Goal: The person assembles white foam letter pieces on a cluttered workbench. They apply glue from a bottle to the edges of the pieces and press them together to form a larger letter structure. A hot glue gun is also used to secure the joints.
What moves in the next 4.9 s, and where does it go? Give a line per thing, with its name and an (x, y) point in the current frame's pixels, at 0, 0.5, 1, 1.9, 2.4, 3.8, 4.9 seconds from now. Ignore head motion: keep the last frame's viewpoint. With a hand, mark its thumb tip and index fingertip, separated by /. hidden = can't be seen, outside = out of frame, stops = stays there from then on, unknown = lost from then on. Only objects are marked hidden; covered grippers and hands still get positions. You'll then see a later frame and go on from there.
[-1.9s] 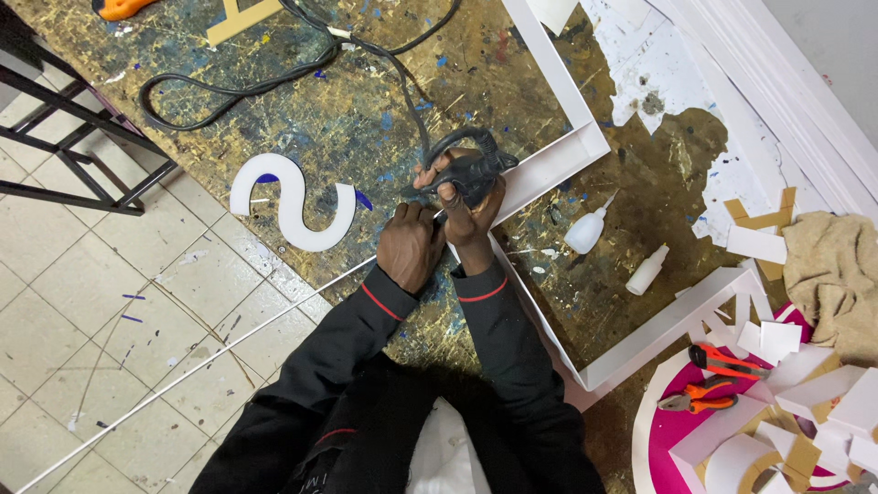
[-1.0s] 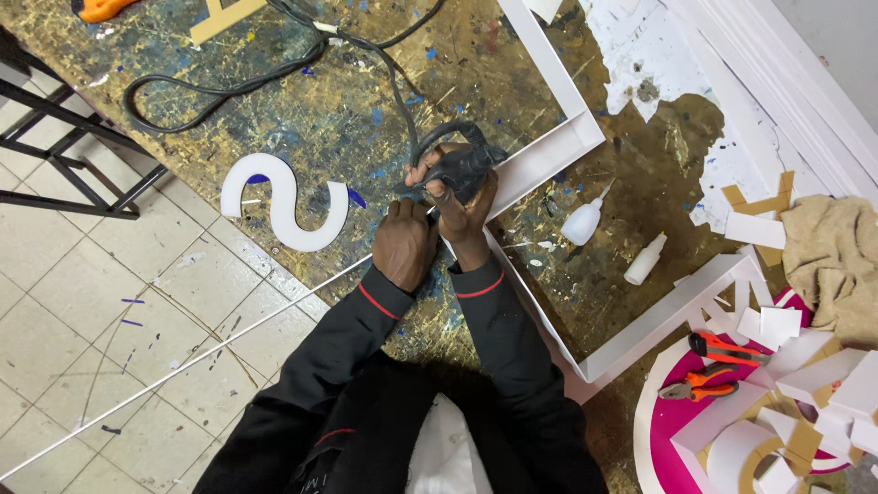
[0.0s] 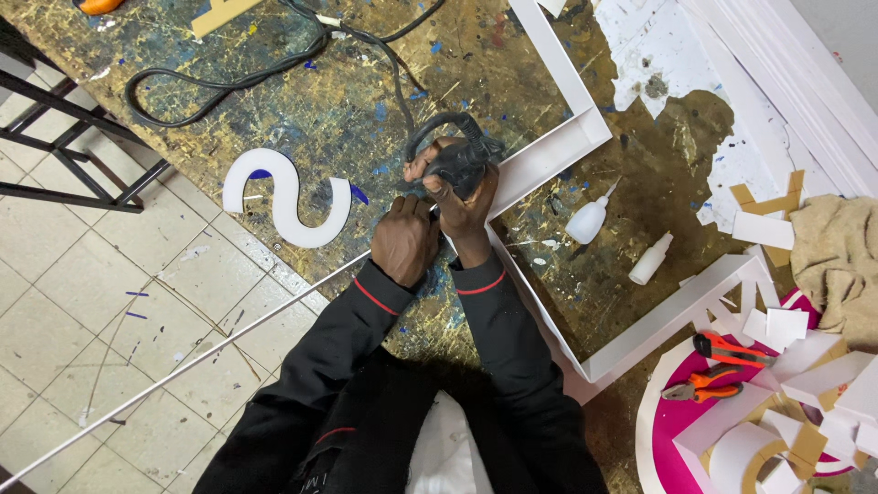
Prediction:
black corded heating tongs: (462, 161) (461, 158) (473, 160) (544, 37) (475, 6) (475, 6) hidden
large white angular letter with side strip: (530, 296) (528, 294) (532, 298) (480, 262) (494, 232) (445, 265) (482, 235)
white letter S: (287, 198) (287, 198) (287, 198) (287, 198) (281, 190) (327, 101) (327, 101)
left hand: (437, 224)/(426, 214) (437, 218)/(422, 214) (435, 218)/(420, 210) (422, 211)/(422, 207) (434, 216)/(421, 202) (398, 133)/(385, 126) (417, 192)/(402, 168)
right hand: (404, 179)/(421, 139) (412, 180)/(426, 169) (422, 185)/(432, 162) (547, 5)/(540, 15) (320, 234)/(298, 208) (499, 390)/(501, 381) (519, 400)/(525, 374)

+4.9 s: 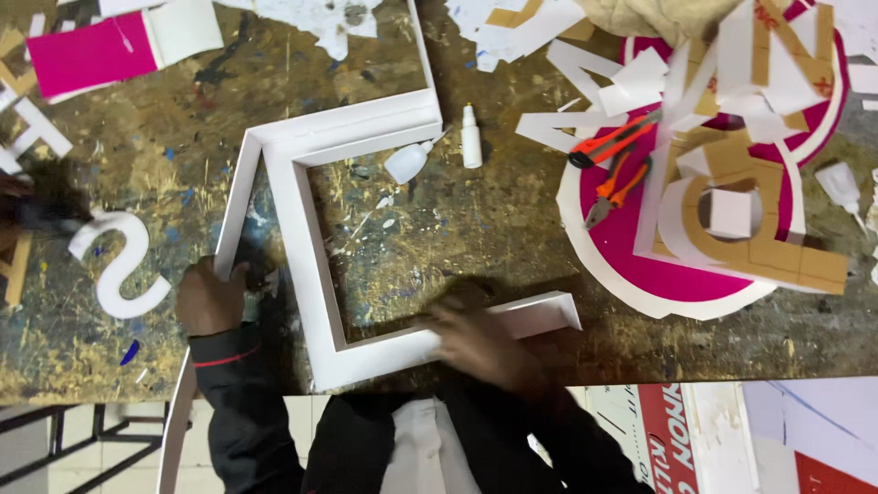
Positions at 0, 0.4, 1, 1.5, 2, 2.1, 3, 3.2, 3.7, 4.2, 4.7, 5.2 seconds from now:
large white angular letter with side strip: (299, 254) (277, 238) (276, 241) (295, 246) (261, 261) (251, 252) (239, 246) (236, 244) (231, 244) (241, 248) stops
left hand: (243, 265)/(219, 259) (248, 251)/(239, 240) (267, 211)/(258, 223) (264, 175)/(276, 208) (260, 156)/(267, 162) (236, 140)/(258, 158) (232, 149)/(211, 122) (225, 148)/(213, 124) (229, 151)/(204, 130) (242, 156)/(235, 152) (253, 168)/(245, 150) (235, 156)/(247, 144)
right hand: (427, 350)/(410, 327) (430, 350)/(423, 346) (408, 358)/(393, 344) (398, 314)/(381, 282) (282, 175)/(278, 168) (272, 181)/(269, 165) (245, 194)/(264, 172) (242, 195)/(264, 174) (242, 194)/(265, 172) (242, 193)/(266, 174) (252, 193)/(268, 174) (325, 199)/(324, 168)

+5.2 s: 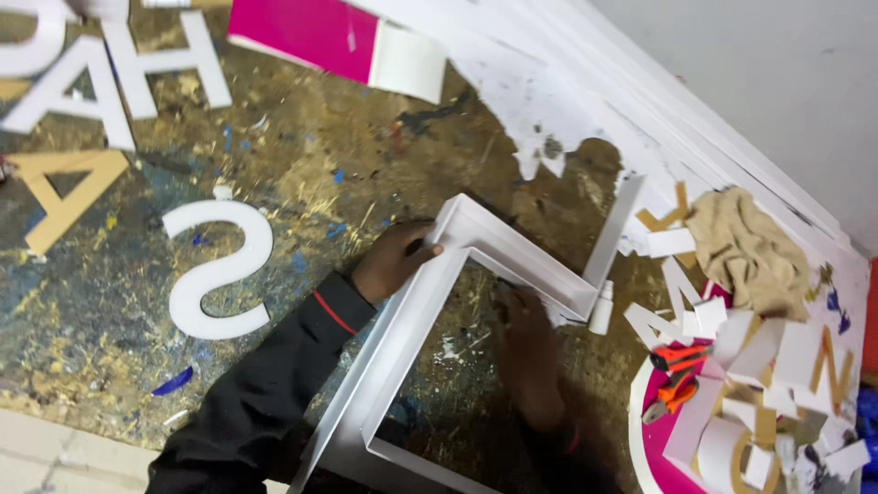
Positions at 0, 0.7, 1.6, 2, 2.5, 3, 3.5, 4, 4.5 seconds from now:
large white angular letter with side strip: (402, 329) (402, 330) (398, 324) (396, 324) (393, 321) (395, 321) (393, 319) (388, 323) (396, 349)
translucent glue bottle with thin nozzle: (553, 314) (573, 374) (495, 229) (495, 236) (494, 247) (511, 264) (545, 325) hidden hidden
left hand: (451, 244)/(447, 226) (445, 239)/(447, 224) (434, 238)/(429, 239) (438, 238)/(427, 242) (433, 237)/(419, 247) (434, 237)/(417, 246) (430, 238)/(421, 241) (427, 239)/(419, 242) (435, 253)/(420, 246)
right hand: (494, 317)/(504, 286) (580, 379)/(585, 372) (499, 227)/(506, 218) (497, 234)/(500, 226) (491, 247)/(494, 242) (505, 267)/(513, 252) (547, 335)/(564, 299) (524, 327)/(525, 303) (440, 234)/(451, 203)

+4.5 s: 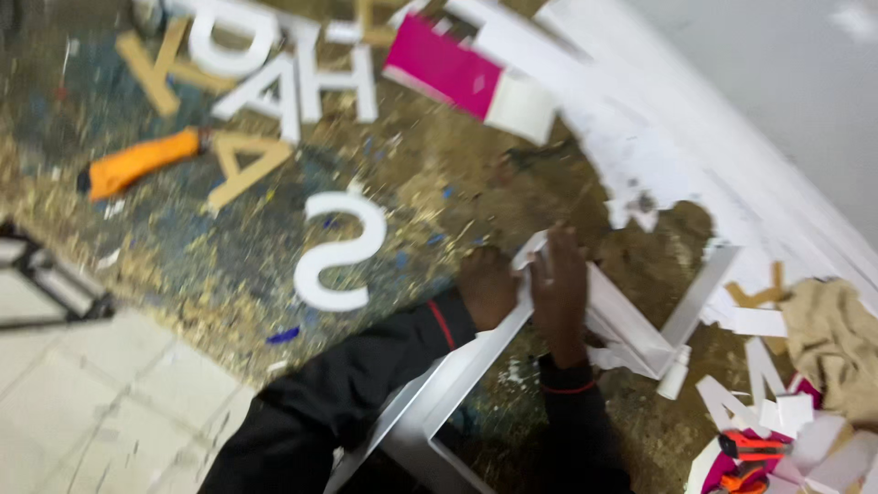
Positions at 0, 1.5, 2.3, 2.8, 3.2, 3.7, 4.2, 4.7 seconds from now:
large white angular letter with side strip: (466, 360) (487, 338) (503, 320) (506, 324) (507, 322) (508, 324) (509, 324) (501, 325)
left hand: (519, 279)/(504, 270) (463, 325)/(453, 316) (480, 309)/(469, 310) (484, 310)/(471, 307) (484, 310)/(470, 307) (483, 311)/(470, 309) (483, 309)/(471, 306) (480, 304)/(467, 309)
right hand: (530, 262)/(546, 235) (521, 257)/(538, 231) (521, 258)/(539, 232) (509, 284)/(498, 277) (504, 283)/(496, 279) (510, 286)/(498, 279) (505, 282)/(500, 279) (517, 294)/(497, 261)

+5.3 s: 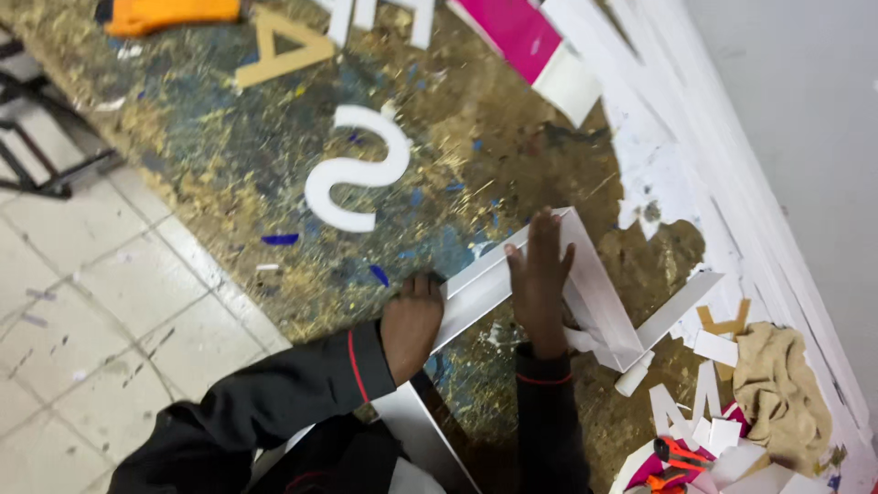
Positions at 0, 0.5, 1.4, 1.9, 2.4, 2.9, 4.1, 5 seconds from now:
large white angular letter with side strip: (464, 302) (484, 293) (478, 306) (464, 292) (454, 293) (461, 293) (458, 293) (447, 282)
translucent glue bottle with thin nozzle: (580, 339) (580, 339) (580, 339) (591, 359) (545, 329) (549, 284) (529, 299) (587, 371)
left hand: (432, 299)/(422, 293) (469, 279)/(453, 273) (464, 274)/(453, 271) (461, 271)/(447, 263) (455, 274)/(445, 267) (455, 277)/(448, 267) (448, 283)/(448, 268) (447, 282)/(441, 258)
right hand: (505, 252)/(534, 219) (502, 251)/(531, 218) (515, 262)/(542, 227) (586, 376)/(611, 376) (551, 341)/(568, 327) (559, 286)/(572, 285) (535, 308)/(547, 301) (577, 455)/(584, 431)

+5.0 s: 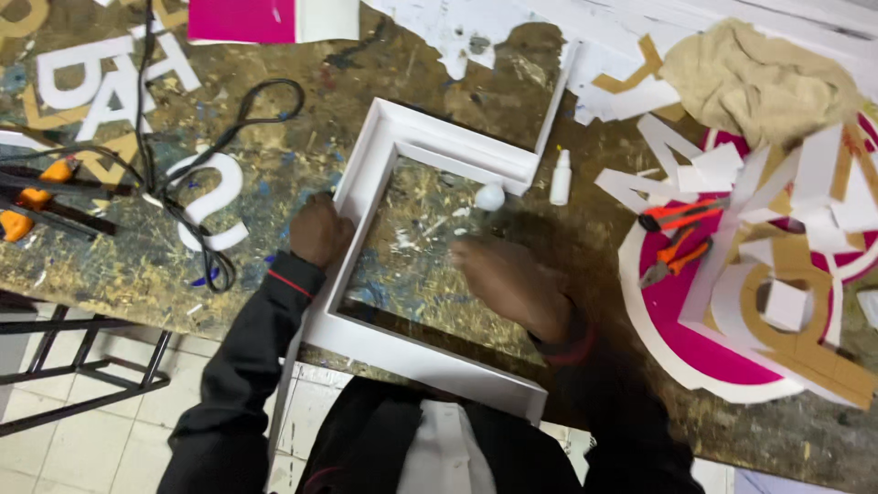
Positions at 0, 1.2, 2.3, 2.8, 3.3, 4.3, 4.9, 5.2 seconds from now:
large white angular letter with side strip: (347, 222) (340, 234) (334, 242) (332, 243) (335, 241) (356, 237) stops
translucent glue bottle with thin nozzle: (490, 198) (490, 198) (490, 198) (490, 198) (490, 198) (490, 198) (477, 193) (404, 225)
left hand: (344, 222)/(327, 209) (331, 233)/(318, 226) (322, 266)/(317, 261) (323, 269)/(326, 269) (322, 267)/(329, 271) (329, 266)/(320, 269) stops
right hand: (460, 258)/(458, 237) (340, 198)/(328, 172) (330, 198)/(322, 168) (326, 199)/(328, 177) (336, 201)/(331, 180) (372, 248)/(381, 230) (459, 203)/(480, 198) (385, 234)/(402, 209)

